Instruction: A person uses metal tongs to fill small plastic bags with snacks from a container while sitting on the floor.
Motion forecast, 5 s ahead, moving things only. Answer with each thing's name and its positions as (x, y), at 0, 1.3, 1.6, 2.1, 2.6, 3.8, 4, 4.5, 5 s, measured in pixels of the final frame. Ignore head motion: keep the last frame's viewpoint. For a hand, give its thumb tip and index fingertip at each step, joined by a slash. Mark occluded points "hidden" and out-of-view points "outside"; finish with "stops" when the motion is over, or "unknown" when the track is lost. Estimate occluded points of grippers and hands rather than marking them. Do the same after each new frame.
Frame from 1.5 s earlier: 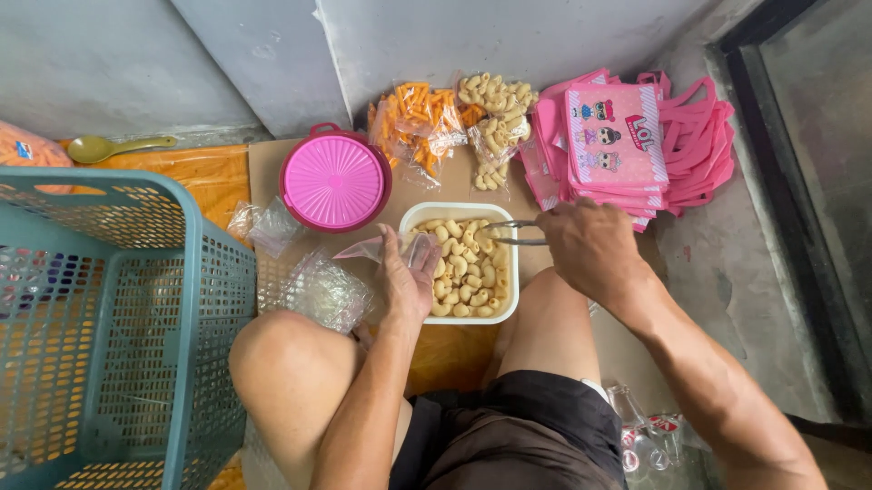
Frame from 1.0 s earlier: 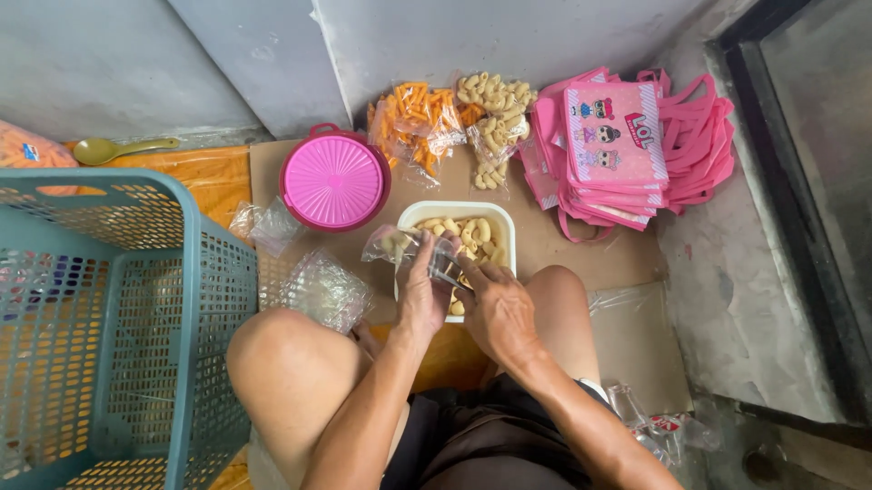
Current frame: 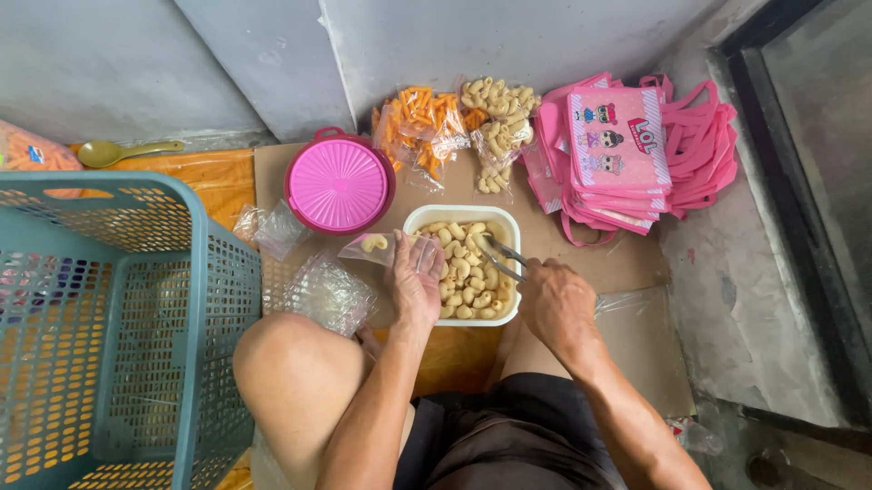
metal tongs: (507, 260) (470, 284) (474, 290) (468, 286) (470, 288) (479, 280) (468, 283) (489, 273) (465, 301)
small clear plastic snack bag: (387, 250) (381, 246) (376, 247) (417, 244) (430, 245) (413, 247) (402, 251) (389, 250) (381, 244)
left hand: (397, 229)/(406, 235) (386, 228)/(392, 231) (378, 228)/(385, 234) (428, 236)/(431, 238) (447, 242)/(448, 245) (434, 241)/(439, 239) (415, 238)/(418, 237) (407, 243)/(393, 240) (401, 237)/(392, 240)
right hand: (529, 290)/(534, 283) (482, 304)/(492, 294) (489, 311)/(492, 294) (476, 312)/(483, 283) (473, 308)/(476, 277) (495, 305)/(496, 281) (480, 312)/(488, 277) (504, 303)/(508, 271) (493, 307)/(490, 307)

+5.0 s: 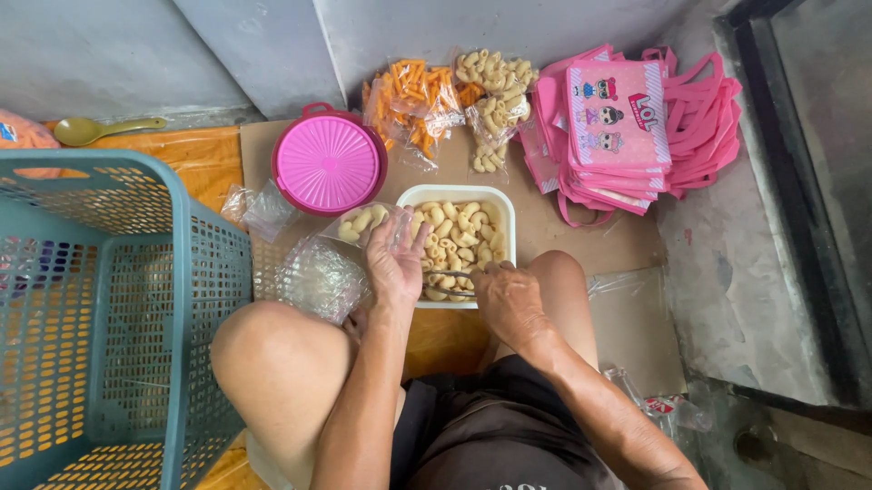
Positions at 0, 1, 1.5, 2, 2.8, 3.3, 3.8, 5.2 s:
metal tongs: (458, 283) (468, 293) (494, 284) (459, 281) (479, 305) (462, 261) (498, 261) (467, 299)
small clear plastic snack bag: (371, 226) (400, 256) (374, 266) (361, 272) (397, 265) (370, 265) (373, 262) (389, 259)
left hand: (391, 218)/(382, 221) (397, 246)/(423, 244) (378, 262)/(387, 257) (353, 263)/(367, 259) (390, 269)/(409, 247) (367, 257)/(377, 251) (375, 260)/(382, 248) (409, 262)/(409, 255)
right hand: (486, 289)/(484, 290) (485, 318)/(485, 286) (511, 311)/(512, 280) (490, 301)/(486, 288) (501, 338)/(505, 296) (486, 284)/(491, 269) (516, 286)/(517, 265) (488, 329)/(484, 298)

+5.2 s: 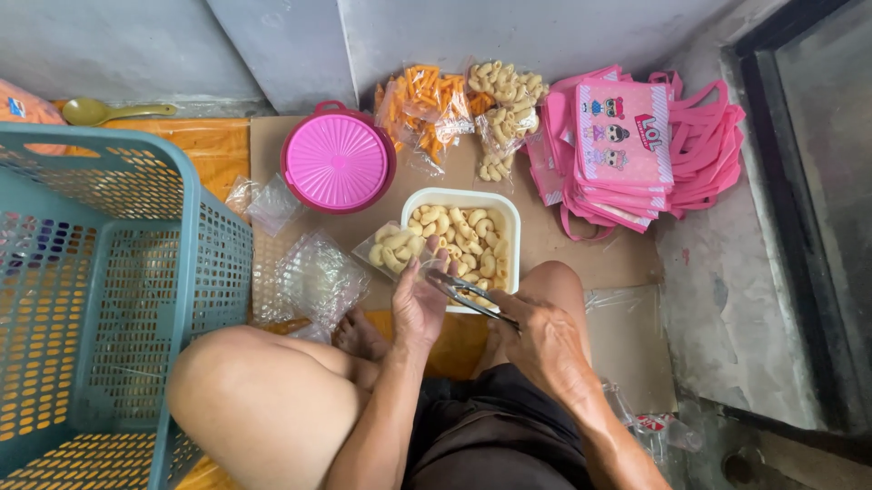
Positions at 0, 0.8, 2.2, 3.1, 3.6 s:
metal tongs: (471, 297) (490, 236) (478, 280) (492, 290) (466, 278)
left hand: (416, 258)/(416, 251) (409, 258)/(411, 255) (405, 252)/(405, 240) (398, 250)/(404, 235) (405, 252)/(413, 239)
right hand: (491, 328)/(489, 297) (515, 264)/(517, 252) (500, 314)/(500, 283) (525, 313)/(516, 292) (489, 301)/(487, 278)

